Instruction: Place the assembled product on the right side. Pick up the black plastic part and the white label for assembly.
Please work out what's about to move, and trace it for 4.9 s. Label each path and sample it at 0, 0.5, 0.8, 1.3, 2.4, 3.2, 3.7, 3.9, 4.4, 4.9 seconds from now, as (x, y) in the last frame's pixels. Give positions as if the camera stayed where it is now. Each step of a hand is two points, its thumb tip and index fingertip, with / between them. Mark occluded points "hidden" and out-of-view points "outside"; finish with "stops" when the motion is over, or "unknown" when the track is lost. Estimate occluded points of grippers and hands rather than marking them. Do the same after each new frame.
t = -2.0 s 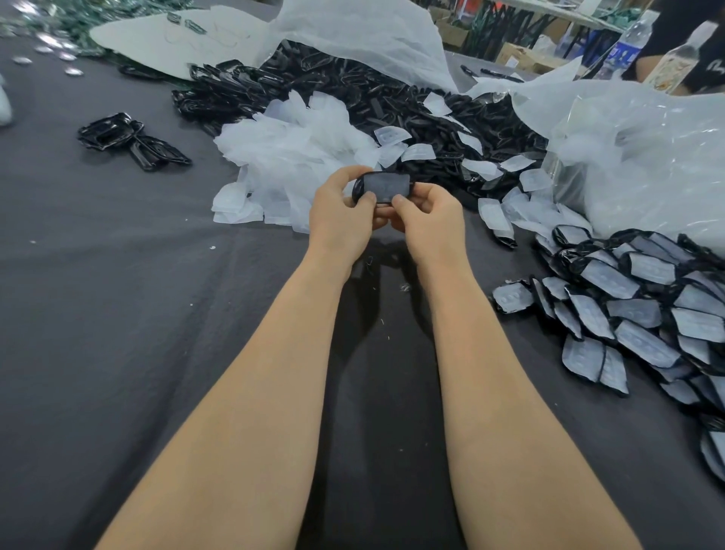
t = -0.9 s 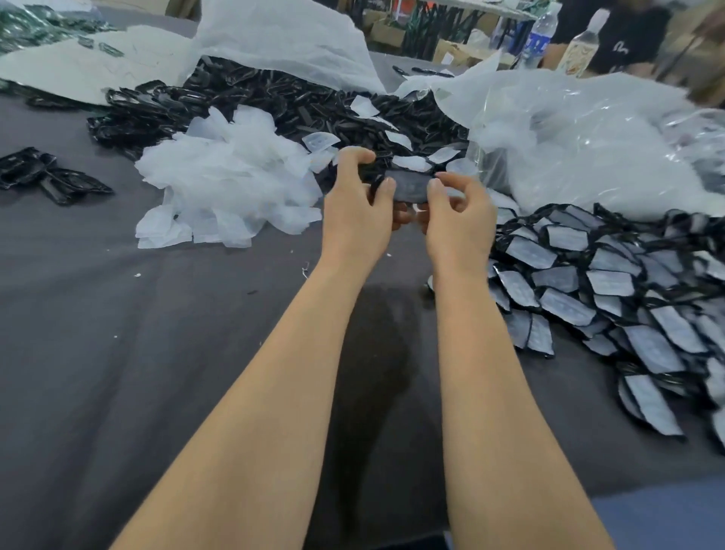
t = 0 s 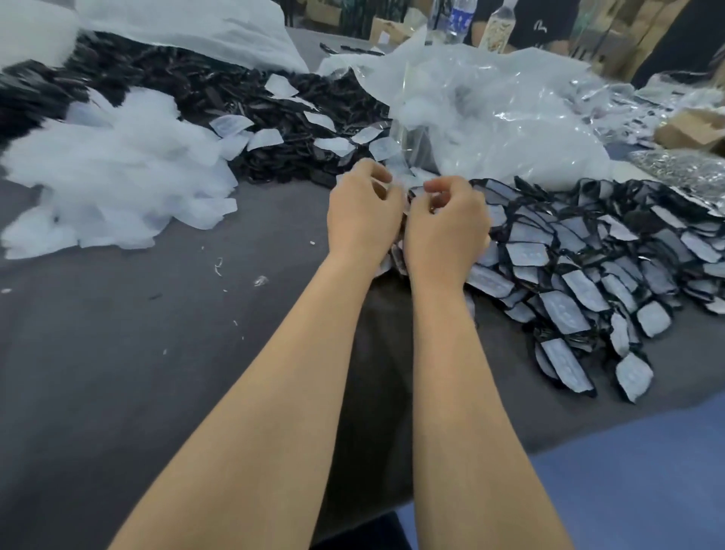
black plastic oval frame: outside outside outside outside (158, 145) (182, 149) (197, 184) (203, 189) (209, 179) (227, 184)
black plastic insert: hidden hidden hidden hidden hidden hidden (236, 172) (237, 181) (215, 178) (228, 185)
left hand: (396, 177)/(393, 179) outside outside outside (132, 157)/(130, 143) (159, 159)/(155, 142) (171, 191)/(171, 174) (181, 197)/(180, 178) (201, 185)/(186, 174) (207, 184)/(209, 180)
right hand: (431, 193)/(427, 180) (40, 164)/(21, 154) outside (20, 160)/(3, 130) (257, 181)/(257, 165) (270, 172)/(270, 163) (250, 185)/(246, 173) (253, 185)/(250, 181) (242, 188)/(233, 174) (241, 186)/(244, 183)

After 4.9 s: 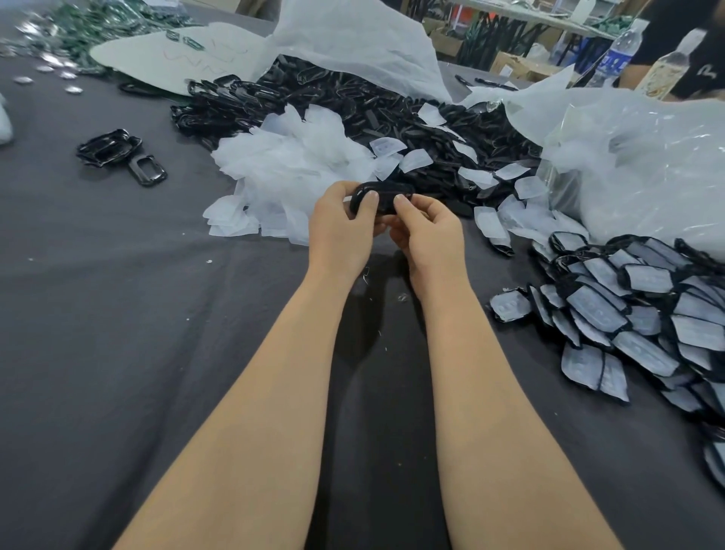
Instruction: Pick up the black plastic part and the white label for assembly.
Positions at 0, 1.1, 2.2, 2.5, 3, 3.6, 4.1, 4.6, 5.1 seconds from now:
black plastic oval frame: (381, 197) (323, 170) (356, 186) (355, 185) (355, 186) (367, 191) (393, 191) (398, 194) (393, 199)
black plastic insert: (384, 198) (326, 169) (358, 185) (357, 184) (357, 185) (369, 190) hidden hidden hidden
left hand: (369, 195)/(369, 192) (309, 176)/(313, 176) (341, 186)/(342, 183) (342, 186)/(342, 184) (340, 185)/(341, 182) (356, 187)/(359, 181) (385, 188)/(386, 184) (372, 186)/(387, 180) (381, 193)/(385, 193)
right hand: (395, 201)/(396, 199) (377, 214)/(378, 205) (415, 195)/(414, 196) (424, 188)/(414, 194) (406, 214)/(418, 177) (416, 181)/(420, 179) (414, 187)/(414, 182) (409, 194)/(419, 188) (408, 200)/(418, 198)

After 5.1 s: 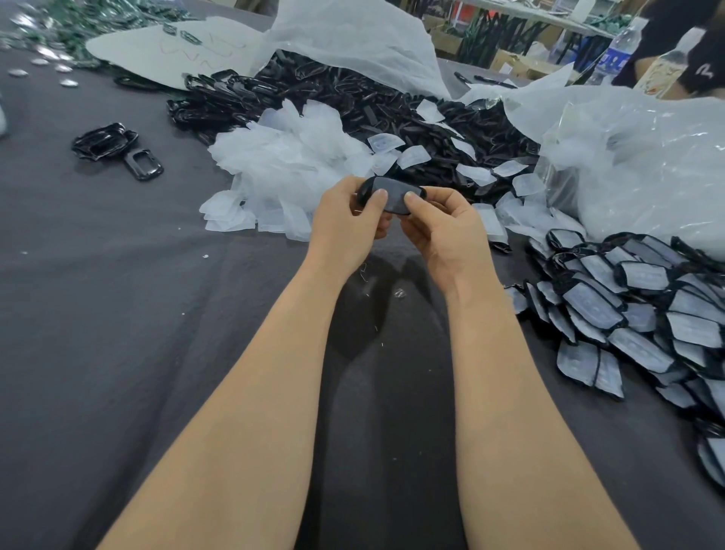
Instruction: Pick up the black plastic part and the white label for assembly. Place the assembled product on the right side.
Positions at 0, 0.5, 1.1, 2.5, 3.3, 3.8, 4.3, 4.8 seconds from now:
black plastic oval frame: (391, 195) (384, 201) (391, 206) (381, 200) (384, 208) (485, 205) (604, 276) hidden
translucent white label: (394, 195) (388, 201) (394, 206) (384, 200) (387, 208) (488, 205) (605, 276) hidden
left hand: (378, 189)/(382, 189) (377, 193)/(381, 190) (376, 193)/(386, 199) (363, 202)/(363, 185) (370, 206)/(372, 197) (475, 202)/(482, 188) (590, 260)/(583, 236) (417, 153)/(422, 142)
right hand: (405, 196)/(416, 194) (404, 199)/(408, 190) (413, 198)/(412, 194) (401, 202)/(402, 192) (415, 201)/(407, 201) (520, 197)/(518, 198) (644, 280)/(646, 276) (426, 166)/(425, 168)

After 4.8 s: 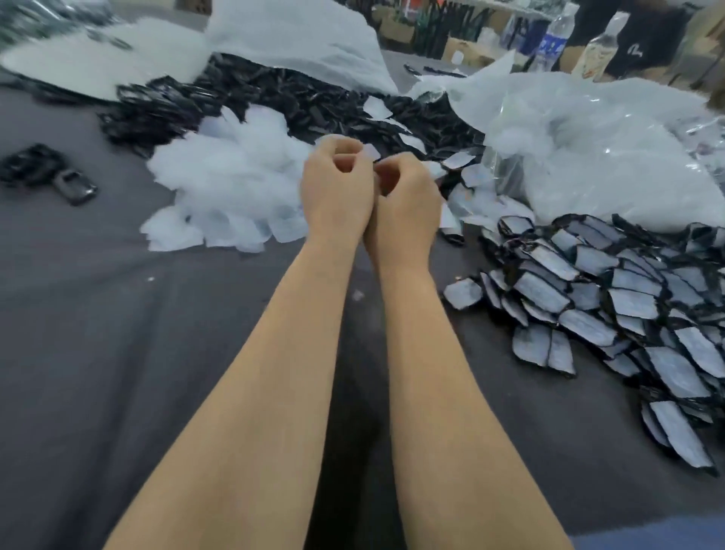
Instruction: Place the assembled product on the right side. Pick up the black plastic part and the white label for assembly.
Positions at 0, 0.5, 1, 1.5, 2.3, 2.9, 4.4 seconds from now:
black plastic oval frame: (75, 186) (142, 179) (206, 172) (266, 166) (289, 167) (320, 179) (321, 207)
left hand: (361, 157)/(365, 146) outside outside (249, 153)/(265, 155) (270, 168)/(277, 162) (300, 181)/(304, 171) (301, 204)/(310, 196)
right hand: (371, 169)/(371, 172) (50, 210)/(59, 198) (75, 208)/(96, 202) (288, 152)/(285, 162) (362, 200)/(363, 192) (384, 207)/(399, 189) (379, 207)/(374, 187)

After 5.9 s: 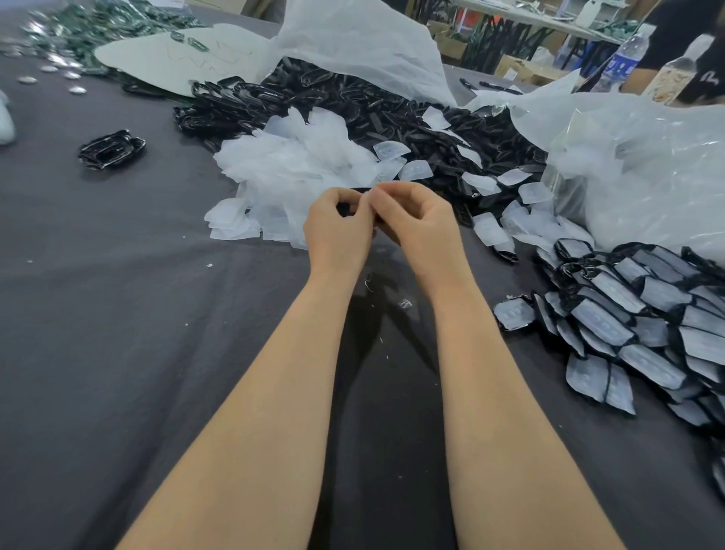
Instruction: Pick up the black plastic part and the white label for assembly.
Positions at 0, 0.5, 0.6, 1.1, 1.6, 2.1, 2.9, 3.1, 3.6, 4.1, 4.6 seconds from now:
black plastic oval frame: (360, 198) (365, 196) (363, 194) (374, 199) (385, 201) (385, 205) (351, 176) (361, 191) (369, 195) (367, 193) (287, 149)
black plastic insert: hidden (387, 200) (391, 201) (383, 200) (387, 203) (387, 205) (353, 175) (364, 190) (371, 194) (370, 192) (290, 148)
translucent white label: hidden hidden hidden hidden hidden hidden (406, 197) (427, 207) (425, 209) (413, 208) hidden
left hand: (366, 201)/(371, 205) (346, 190)/(365, 188) (344, 197)/(360, 184) (360, 194)/(366, 185) (370, 203)/(373, 188) (371, 202)/(373, 195) (338, 181)/(334, 171) (348, 193)/(347, 183) (354, 196)/(354, 186) (353, 194)/(353, 183) (276, 166)/(268, 158)
right hand: (375, 195)/(374, 191) (392, 204)/(392, 182) (396, 202)/(395, 183) (398, 204)/(392, 190) (408, 206)/(407, 203) (401, 203)/(407, 202) (404, 204)/(403, 198) (431, 203)/(425, 207) (420, 211)/(424, 206) (418, 212)/(426, 200) (357, 220)/(357, 200)

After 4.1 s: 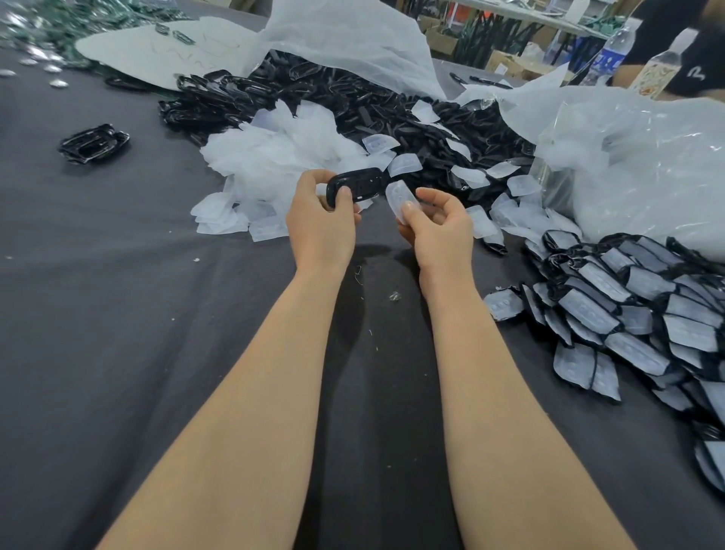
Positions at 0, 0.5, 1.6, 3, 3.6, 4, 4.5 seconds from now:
black plastic oval frame: (356, 186) (274, 142) (322, 164) (361, 187) (364, 190) (364, 191) (368, 195)
black plastic insert: (358, 185) (276, 140) (324, 163) (364, 186) (366, 189) (367, 191) hidden
translucent white label: (401, 201) hidden (391, 224) stops
translucent white label: hidden hidden (408, 186) (409, 188) (410, 203) (423, 184) (380, 197)
left hand: (341, 187)/(341, 177) (263, 159)/(254, 151) (311, 172)/(305, 163) (346, 190)/(347, 175) (348, 191)/(351, 177) (349, 193)/(352, 178) (355, 198)/(363, 178)
right hand: (407, 205)/(415, 194) (346, 214)/(346, 193) (402, 195)/(412, 194) (405, 206)/(414, 180) (424, 192)/(419, 186) (427, 185)/(424, 183) (399, 197)/(384, 190)

